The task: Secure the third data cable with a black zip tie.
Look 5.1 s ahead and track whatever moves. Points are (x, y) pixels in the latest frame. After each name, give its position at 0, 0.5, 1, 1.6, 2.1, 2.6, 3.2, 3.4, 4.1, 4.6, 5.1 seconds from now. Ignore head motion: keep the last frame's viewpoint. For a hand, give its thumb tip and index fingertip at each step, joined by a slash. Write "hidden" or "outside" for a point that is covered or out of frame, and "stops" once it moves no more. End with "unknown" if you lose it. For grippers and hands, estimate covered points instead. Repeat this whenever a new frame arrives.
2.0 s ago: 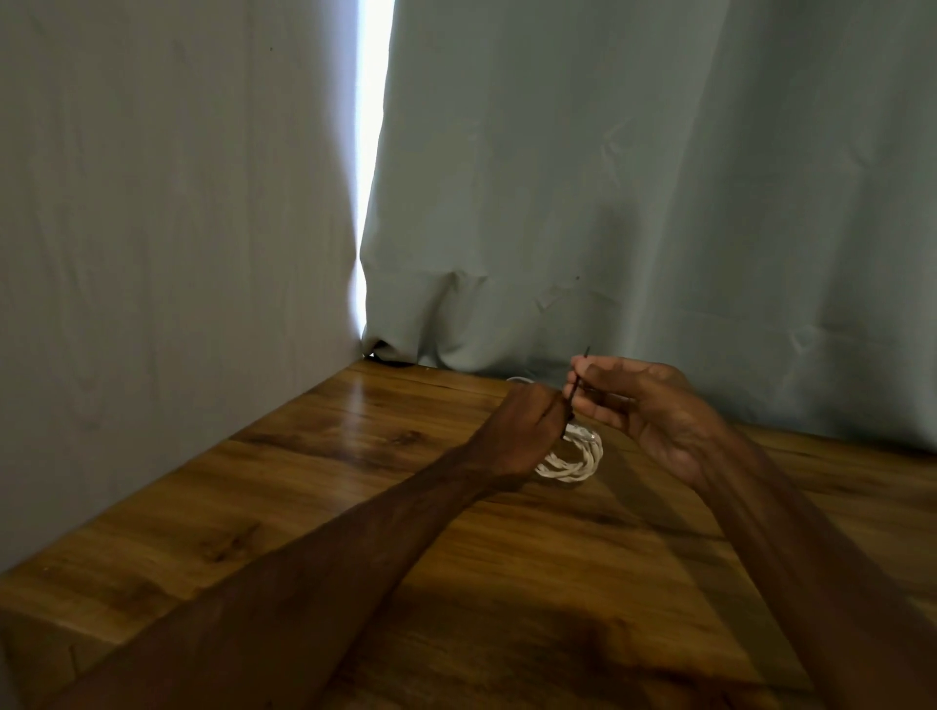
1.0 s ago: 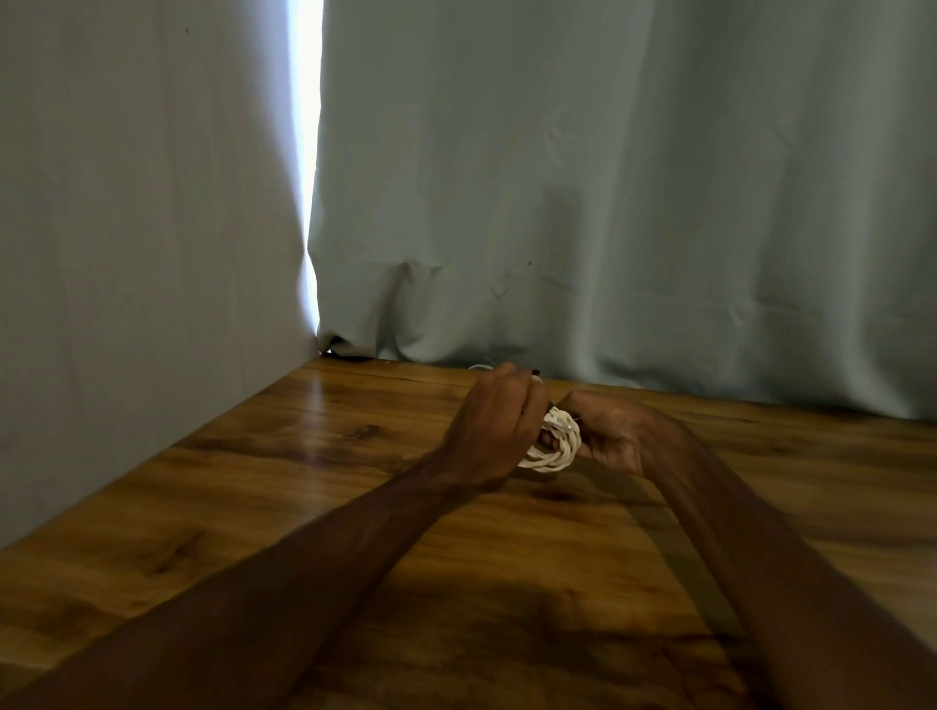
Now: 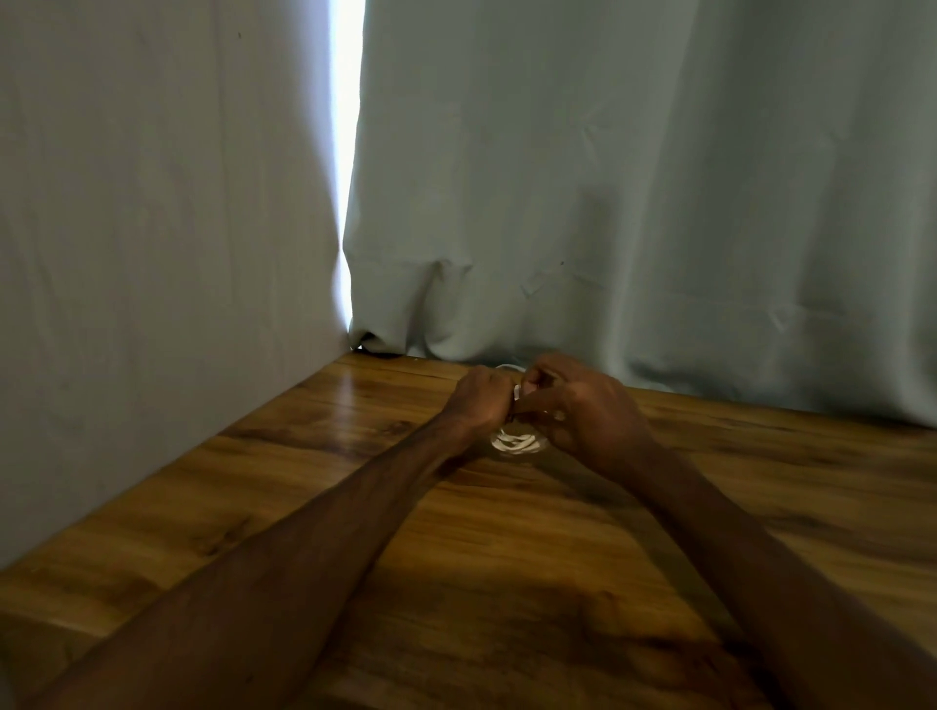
coiled white data cable: (517, 425) (529, 411) (531, 387) (535, 382) (541, 387) (546, 395) (548, 399) (543, 401) (546, 397) (547, 378) (549, 381)
black zip tie: (515, 403) (528, 380) (533, 361) (542, 352) (548, 357) (545, 367) (542, 375) (548, 379) (544, 384) (554, 371) (559, 362)
left hand: (507, 396)/(510, 401) (510, 365)/(527, 396) (528, 347)/(542, 352) (530, 337)/(543, 347) (535, 344)/(551, 358) (533, 355)/(542, 362) (536, 351)/(536, 357) (542, 352)/(541, 362) (544, 355)/(541, 362) (550, 350)/(544, 348) (551, 346)/(551, 342)
right hand: (521, 423)/(509, 409) (533, 392)/(534, 381) (547, 358)/(553, 353) (554, 355)/(555, 340) (560, 354)/(561, 341) (554, 361)/(551, 348) (557, 366)/(562, 351) (557, 376)/(547, 365) (558, 376)/(557, 361) (568, 367)/(560, 353) (570, 358)/(574, 345)

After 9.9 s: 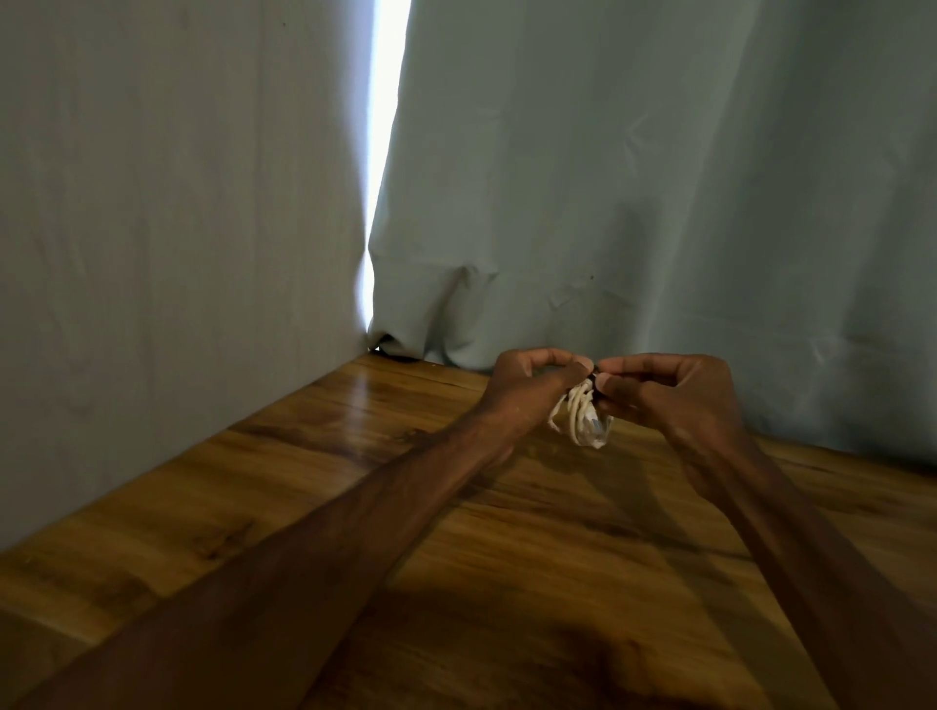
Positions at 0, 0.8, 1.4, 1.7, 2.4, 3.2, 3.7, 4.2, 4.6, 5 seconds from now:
coiled white data cable: (583, 413) (573, 417) (558, 444) (556, 450) (584, 447) (579, 480) (593, 479) (607, 479) (589, 480) (590, 477)
black zip tie: (593, 378) (591, 383) (580, 417) (582, 419) (598, 405) (578, 438) (606, 444) (611, 421) (598, 425) (598, 428)
left hand: (584, 366)/(585, 367) (582, 378)/(579, 371) (573, 411)/(574, 403) (575, 417)/(579, 413) (588, 414)/(589, 412) (579, 458)/(571, 456) unknown
right hand: (604, 384)/(605, 370) (597, 391)/(608, 376) (587, 418)/(580, 388) (601, 415)/(589, 400) (617, 394)/(607, 400) (589, 416)/(577, 419) (618, 416)/(604, 417) (632, 402)/(618, 400) (613, 407)/(604, 406) (619, 426)/(606, 420)

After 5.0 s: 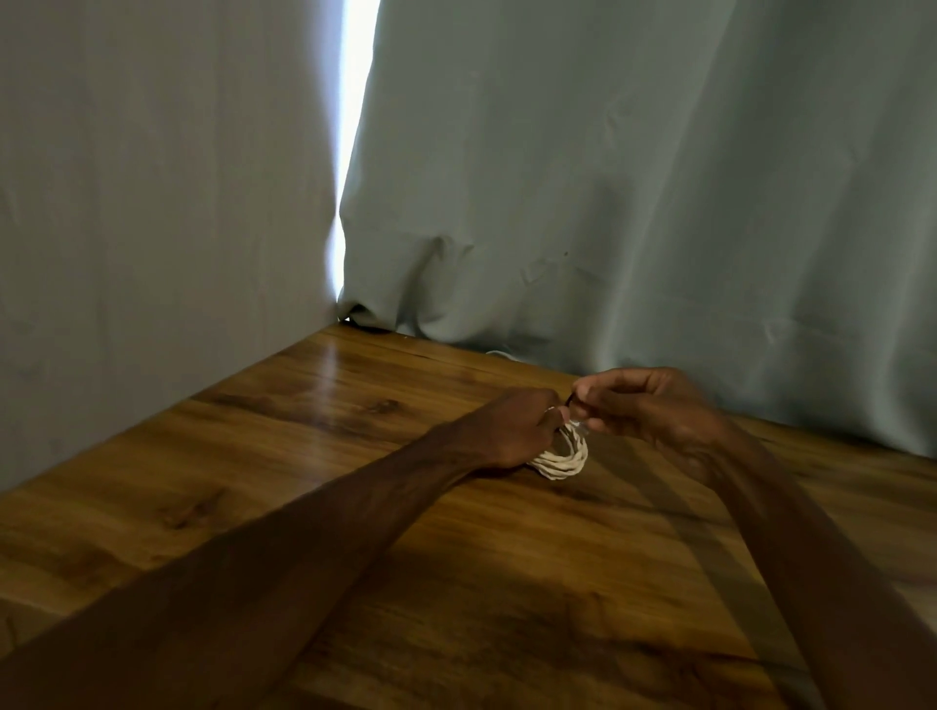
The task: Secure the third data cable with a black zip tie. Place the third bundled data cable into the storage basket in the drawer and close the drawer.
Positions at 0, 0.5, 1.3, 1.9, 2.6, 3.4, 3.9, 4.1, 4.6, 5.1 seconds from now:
coiled white data cable: (559, 447) (565, 450) (562, 450) (565, 451) (563, 450) (564, 447) (678, 487) outside hidden hidden
black zip tie: (570, 400) (575, 404) (571, 403) (573, 407) (574, 406) (570, 400) (686, 432) outside hidden hidden
left hand: (565, 406)/(556, 426) (573, 414)/(565, 424) (575, 411)/(564, 427) (577, 412)/(570, 429) (574, 413)/(563, 428) (576, 413)/(573, 424) (686, 447)/(686, 444) (913, 496)/(905, 533) outside unknown
right hand: (589, 399)/(577, 393) (591, 396)/(585, 391) (582, 397)/(579, 390) (587, 411)/(588, 396) (587, 406)/(584, 392) (588, 383)/(581, 369) (701, 465)/(692, 447) outside unknown

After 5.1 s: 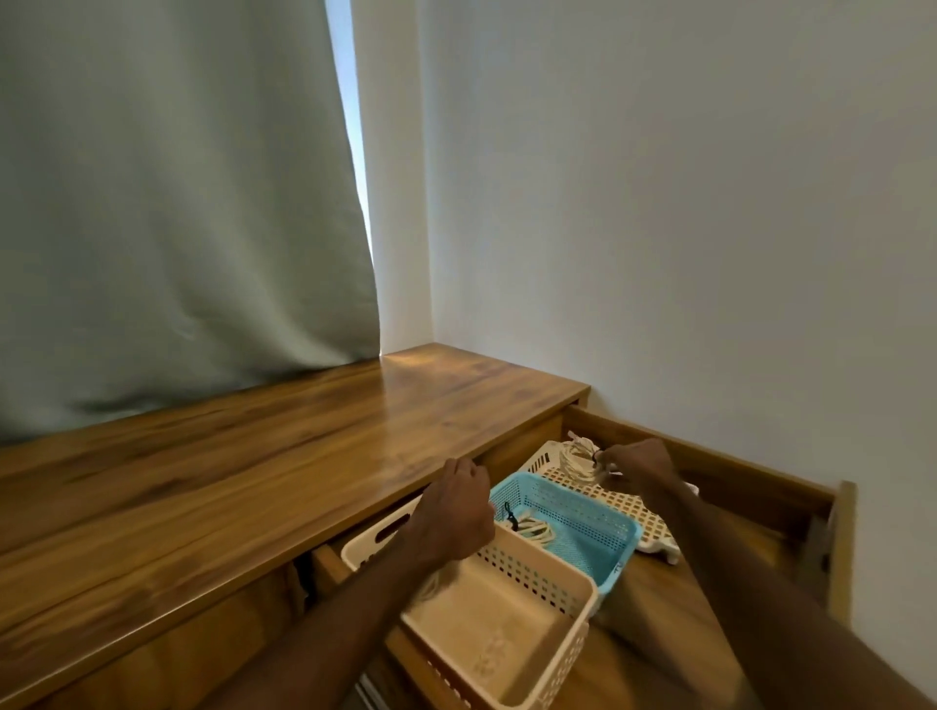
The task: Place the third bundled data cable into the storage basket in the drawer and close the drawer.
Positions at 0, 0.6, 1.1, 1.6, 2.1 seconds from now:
coiled white data cable: (580, 460) (571, 479) (575, 506) stops
black zip tie: (597, 460) (589, 479) (592, 510) stops
wooden drawer: (630, 586) (630, 586) (630, 586) (630, 586) (575, 596)
left hand: (496, 499)/(486, 478) (506, 500)/(495, 487) (618, 590)/(610, 564) outside outside
right hand: (596, 466)/(601, 468) (583, 487)/(602, 492) (626, 497)/(623, 500) outside outside/(689, 707)

